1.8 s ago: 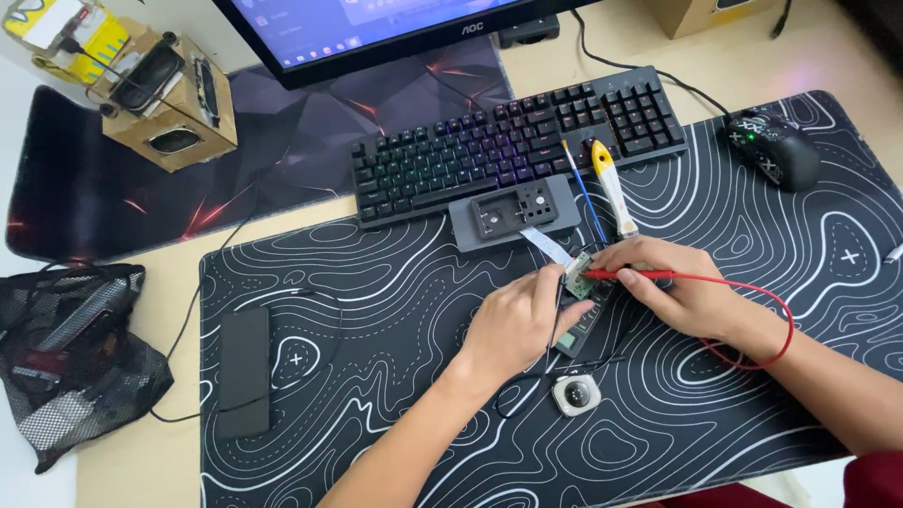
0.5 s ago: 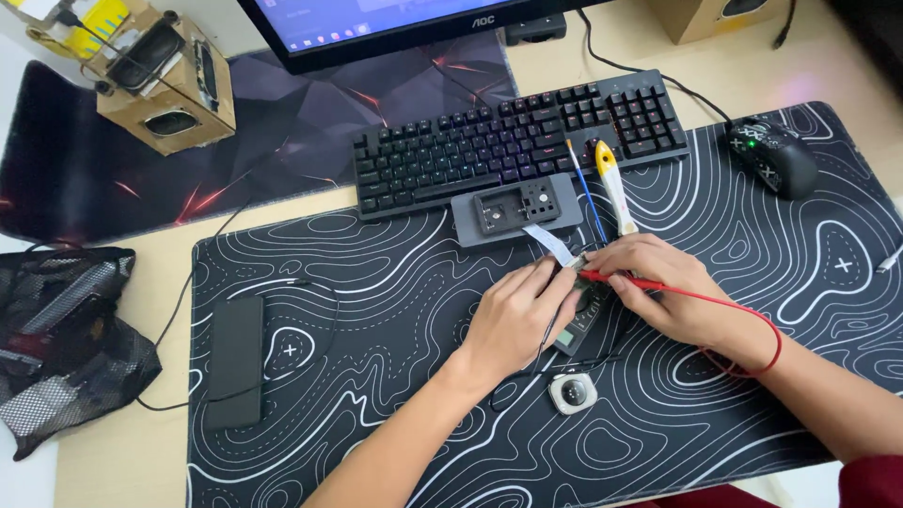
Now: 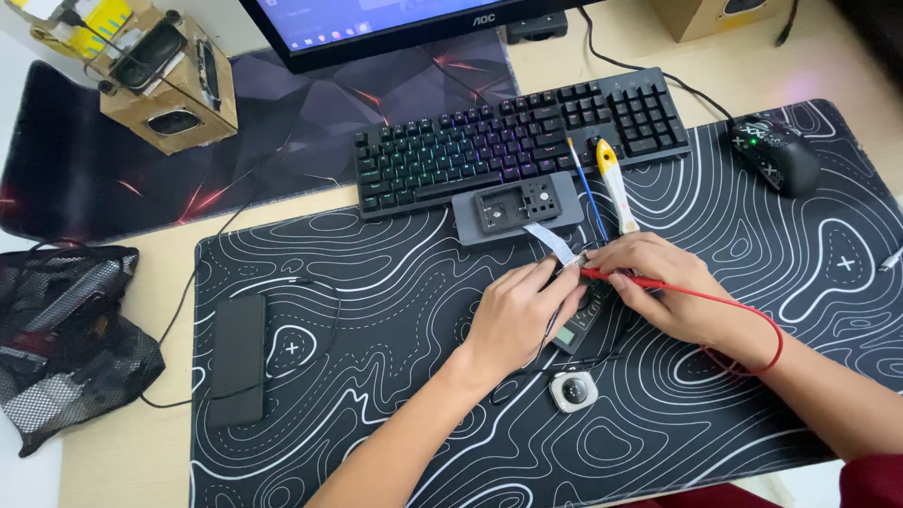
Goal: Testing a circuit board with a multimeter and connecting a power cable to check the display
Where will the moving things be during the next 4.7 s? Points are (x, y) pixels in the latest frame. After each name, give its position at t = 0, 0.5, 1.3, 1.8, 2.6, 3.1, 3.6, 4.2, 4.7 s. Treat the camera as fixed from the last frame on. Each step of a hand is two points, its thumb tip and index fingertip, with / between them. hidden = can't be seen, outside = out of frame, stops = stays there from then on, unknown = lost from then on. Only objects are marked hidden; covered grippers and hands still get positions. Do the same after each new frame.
red multimeter probe: (618, 278) (618, 276) (625, 271) (631, 273) (626, 270) (762, 148) (789, 125) (809, 127) (800, 129)
green circuit board with ribbon cable: (580, 268) (581, 269) (584, 270) (583, 266) (583, 261) (599, 266) stops
right hand: (606, 277)/(596, 273) (608, 274)/(597, 273) (616, 269)/(601, 269) (616, 272)/(602, 269) (616, 269)/(601, 271) (741, 167)/(729, 152) (755, 152)/(760, 117) (776, 155)/(785, 121) (768, 164)/(773, 126)

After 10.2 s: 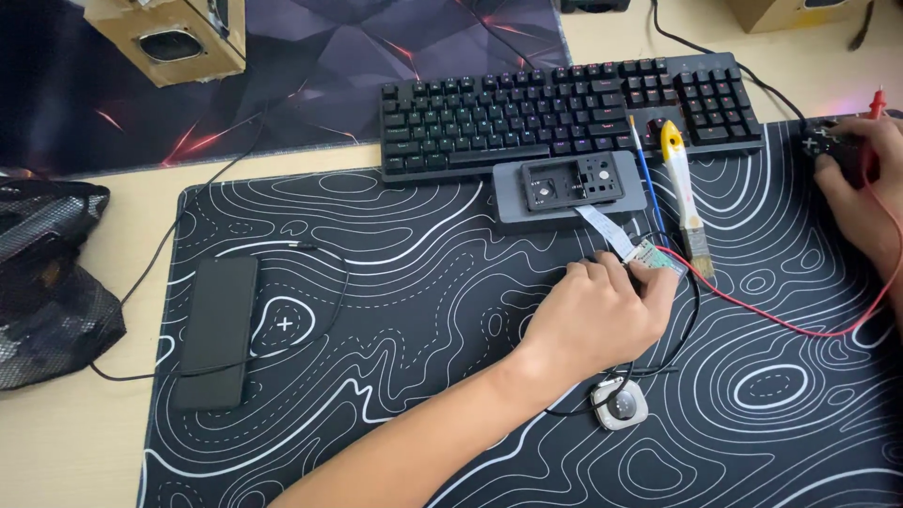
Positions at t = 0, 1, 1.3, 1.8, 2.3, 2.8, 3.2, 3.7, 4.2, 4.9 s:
red multimeter probe: (871, 133) (864, 140) (869, 139) (874, 140) outside outside outside (901, 153) (901, 150) (879, 144)
green circuit board with ribbon cable: (650, 257) (657, 258) (661, 258) (666, 257) stops
black wired computer mouse: (842, 152) (850, 159) (876, 144) (885, 138) outside outside outside outside outside outside
right hand: (823, 160)/(838, 130) (815, 173)/(829, 139) (818, 168)/(832, 134) (825, 172)/(839, 136) (850, 165)/(872, 133) (852, 161)/(875, 128) (854, 160)/(874, 127) (855, 158)/(880, 130) (856, 160)/(881, 125) (838, 166)/(851, 123)

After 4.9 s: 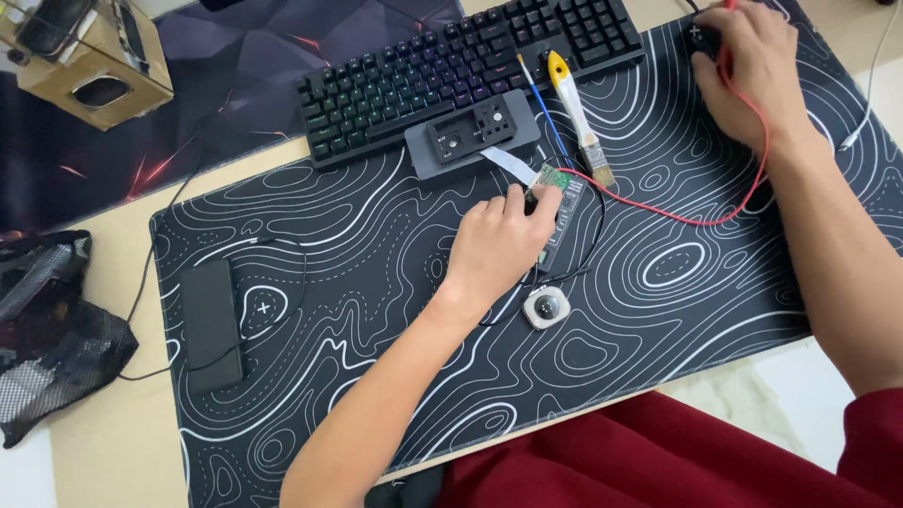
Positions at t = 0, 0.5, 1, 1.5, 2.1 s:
red multimeter probe: (727, 35) (666, 91) (614, 140) (617, 155) (592, 187)
black multimeter probe: hidden (535, 254) (522, 256) (514, 244) (517, 242)
left hand: (532, 196)/(533, 198) (548, 222)/(539, 194) (528, 223)/(528, 211) (531, 219)/(531, 200) (534, 227)/(535, 201)
right hand: (700, 63)/(700, 22) (679, 103)/(642, 95) (608, 143)/(586, 138) (599, 171)/(585, 156) (572, 202)/(555, 196)

